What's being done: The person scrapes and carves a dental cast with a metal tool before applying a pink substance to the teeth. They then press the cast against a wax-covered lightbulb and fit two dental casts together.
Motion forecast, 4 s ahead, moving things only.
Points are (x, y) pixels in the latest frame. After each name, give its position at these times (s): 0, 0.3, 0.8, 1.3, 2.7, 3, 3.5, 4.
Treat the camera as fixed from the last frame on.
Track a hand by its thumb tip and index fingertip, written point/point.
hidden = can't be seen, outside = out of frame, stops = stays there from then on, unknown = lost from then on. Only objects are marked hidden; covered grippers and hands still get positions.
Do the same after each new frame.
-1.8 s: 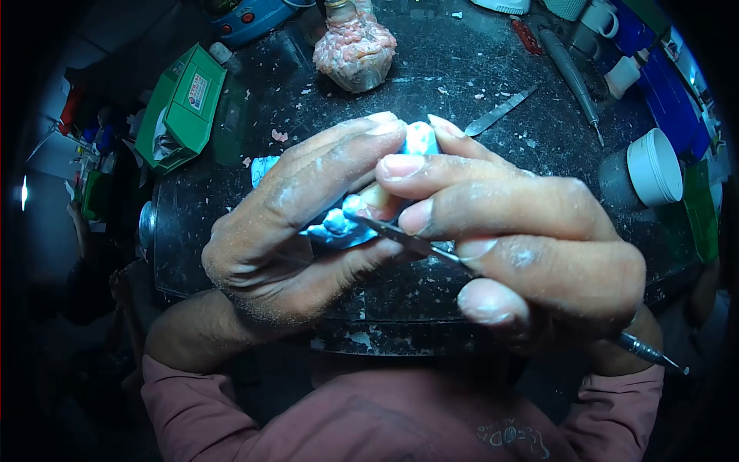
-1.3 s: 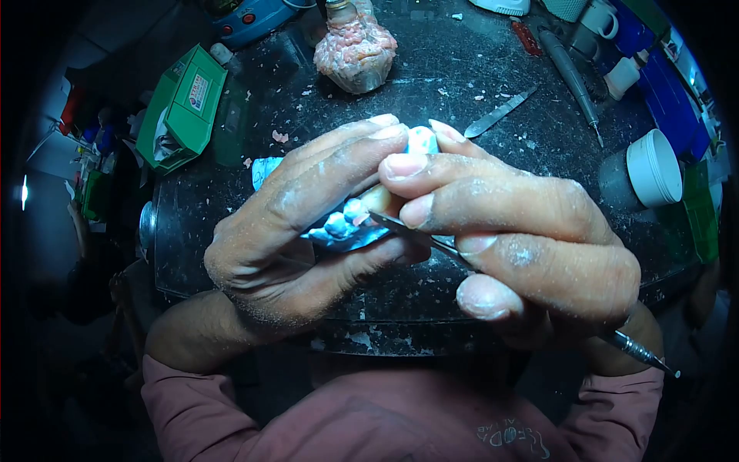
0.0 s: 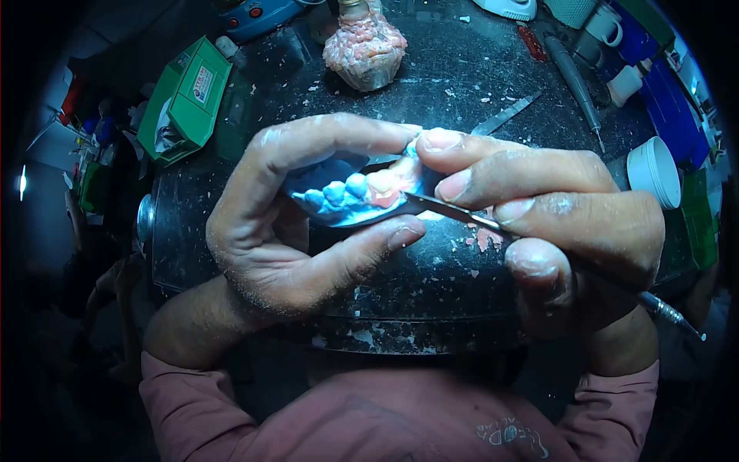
blue dental cast with pink wax and teeth: (358, 193) (332, 133) (339, 119) (383, 169) (317, 221) (315, 231) (316, 243) (311, 244)
metal wax carving tool: (554, 254) (603, 174) (626, 102) (496, 240) (505, 255) (506, 304) (499, 312) (492, 314)
left hand: (405, 257)/(378, 137) (367, 152)/(343, 121) (342, 133)/(347, 66) (417, 224)/(360, 62) (364, 268)/(337, 144) (369, 277)/(337, 163) (359, 294)/(350, 190) (356, 297)/(349, 193)
right hand: (497, 305)/(509, 218) (615, 152)/(553, 71) (607, 118)/(492, 119) (422, 230)/(422, 149) (438, 258)/(461, 235) (442, 306)/(471, 294) (441, 319)/(461, 303) (434, 317)/(459, 306)

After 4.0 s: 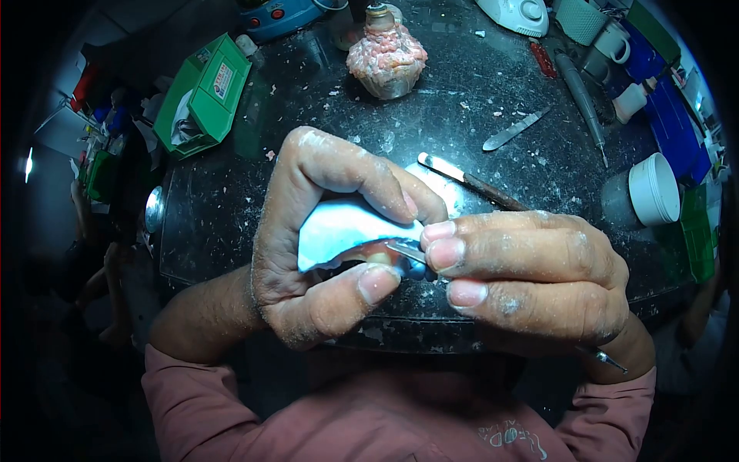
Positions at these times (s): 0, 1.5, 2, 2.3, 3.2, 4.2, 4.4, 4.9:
blue dental cast with pink wax and teeth: (351, 236) (370, 211) (367, 213) (381, 209) (372, 228) (374, 230) (370, 231) (379, 205)
metal wax carving tool: (508, 303) (510, 297) (520, 293) (548, 261) (521, 291) (523, 306) (541, 293) (544, 275)
left hand: (390, 285)/(386, 192) (404, 245)/(397, 167) (409, 258)/(391, 163) (418, 246)/(412, 129) (422, 252)/(415, 163) (414, 220)/(428, 166) (412, 233)/(421, 168) (413, 255)/(394, 152)
right hand: (454, 307)/(481, 293) (447, 285)/(474, 261) (455, 269)/(484, 255) (483, 239)/(496, 200) (447, 274)/(448, 242) (445, 261)/(475, 246) (442, 269)/(477, 238) (456, 253)/(481, 228)

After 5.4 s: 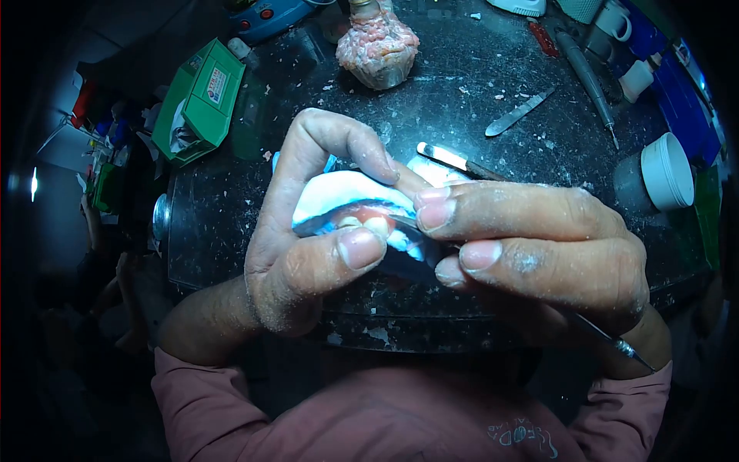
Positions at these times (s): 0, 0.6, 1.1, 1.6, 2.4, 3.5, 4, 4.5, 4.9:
blue dental cast with pink wax and teeth: (352, 208) (359, 212) (367, 218) (371, 213) (388, 268) (382, 263) (381, 262) (387, 263) (419, 164)
metal wax carving tool: (520, 286) (518, 295) (505, 298) (505, 293) (533, 286) (509, 282) (506, 286) (550, 225) (562, 243)
left hand: (394, 242)/(367, 148) (407, 244)/(370, 157) (415, 258)/(377, 173) (419, 246)/(384, 167) (370, 246)/(411, 200) (336, 172)/(412, 201) (326, 151)/(406, 196) (342, 172)/(416, 219) (338, 133)/(405, 137)
right hand: (461, 273)/(488, 256) (447, 275)/(482, 265) (427, 285)/(471, 272) (441, 276)/(468, 263) (452, 254)/(487, 235) (455, 271)/(458, 256) (451, 279)/(447, 263) (481, 206)/(473, 173) (519, 172)/(453, 124)

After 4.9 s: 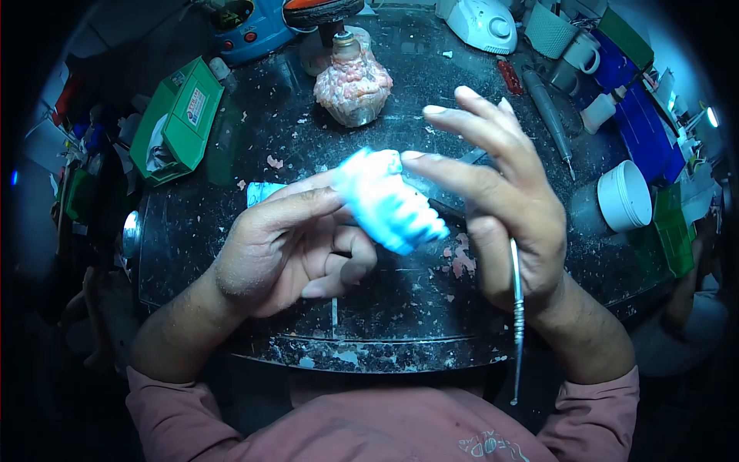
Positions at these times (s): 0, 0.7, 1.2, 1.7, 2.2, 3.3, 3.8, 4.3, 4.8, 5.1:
blue dental cast with pink wax and teeth: (387, 202) (337, 240) (337, 242) (358, 244) (357, 260) (364, 258) (367, 258) (366, 259) (380, 258) (373, 256)
metal wax carving tool: (515, 271) (547, 251) (505, 236) (525, 236) (480, 252) (477, 268) (480, 270) (478, 271) (493, 286) (488, 277)
left hand: (316, 171)/(375, 176) (319, 165)/(366, 201) (330, 164)/(369, 179) (378, 219)/(386, 169) (386, 214)/(373, 167) (388, 230)/(372, 174) (389, 229)/(377, 177) (394, 228)/(374, 175) (390, 241)/(372, 160) (386, 227)/(370, 157)
right hand: (477, 212)/(421, 170) (519, 200)/(450, 125) (440, 207)/(428, 177) (445, 210)/(438, 176) (439, 242)/(451, 226) (425, 264)/(427, 249) (424, 271)/(426, 240) (418, 271)/(439, 236) (421, 276)/(426, 243) (412, 279)/(431, 238)

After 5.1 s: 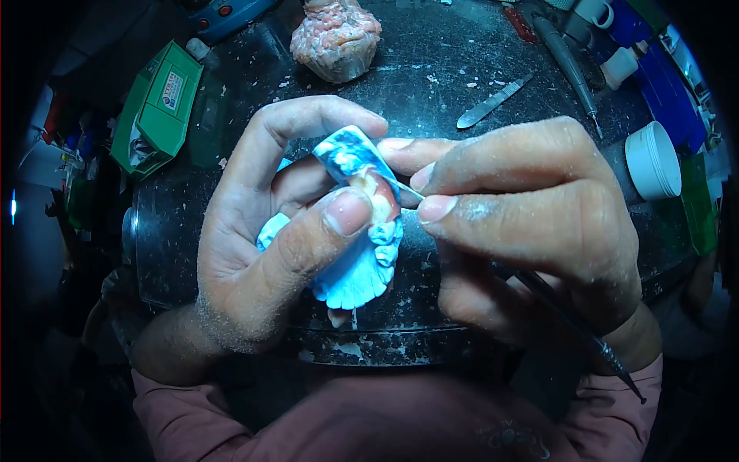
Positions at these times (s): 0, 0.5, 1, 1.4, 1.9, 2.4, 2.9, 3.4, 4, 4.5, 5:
blue dental cast with pink wax and teeth: (356, 240) (344, 245) (331, 257) (333, 260) (329, 252) (324, 251) (319, 244) (322, 240) (323, 255) stops
metal wax carving tool: (520, 271) (533, 239) (513, 265) (516, 265) (518, 260) (511, 279) (500, 289) (493, 311) (501, 295) (503, 298) (516, 286)
left hand: (363, 202)/(349, 109) (306, 208)/(369, 133) (313, 218)/(366, 166) (331, 220)/(365, 166) (322, 212)/(358, 162) (304, 210)/(356, 159) (289, 188)/(361, 164) (275, 141)/(354, 142) (283, 152)/(350, 162) (299, 155)/(351, 164) (314, 146)/(352, 163)
right hand: (411, 271)/(432, 216) (437, 240)/(457, 183) (438, 275)/(430, 251) (442, 265)/(447, 226) (454, 250)/(445, 220) (433, 282)/(410, 257) (415, 279)/(408, 256) (406, 312)/(429, 293) (410, 282)/(401, 258) (414, 280)/(414, 260) (436, 271)/(431, 258)

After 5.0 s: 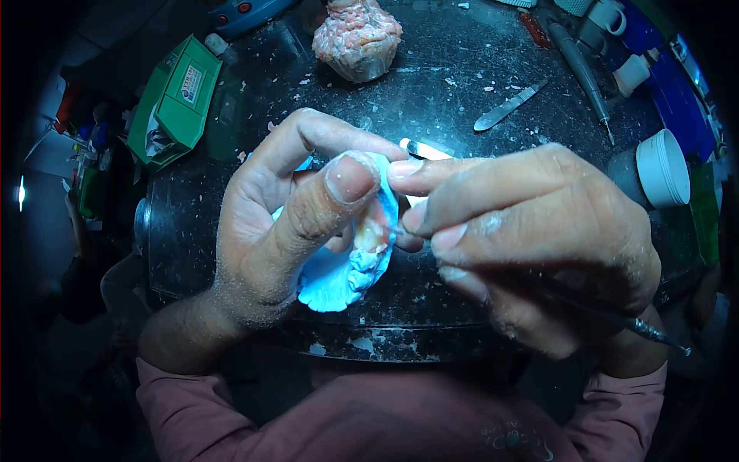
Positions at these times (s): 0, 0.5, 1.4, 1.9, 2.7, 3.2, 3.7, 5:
blue dental cast with pink wax and teeth: (352, 245) (343, 225) (341, 213) (326, 142) (336, 192) (354, 233) (358, 239) (373, 227)
metal wax carving tool: (531, 281) (510, 317) (566, 280) (622, 128) (544, 183) (494, 177) (472, 194) (481, 262)
left hand: (348, 138)/(375, 160) (297, 139)/(378, 136) (294, 139)/(359, 109) (262, 110)/(322, 52) (235, 117)/(379, 107) (246, 108)/(387, 123) (253, 114)/(372, 132) (280, 144)/(352, 138)
right hand: (455, 265)/(453, 250) (422, 293)/(420, 278) (527, 321)/(485, 228) (576, 111)/(527, 111) (492, 181)/(480, 121) (492, 169)/(461, 144) (456, 205)/(442, 140) (408, 262)/(399, 197)

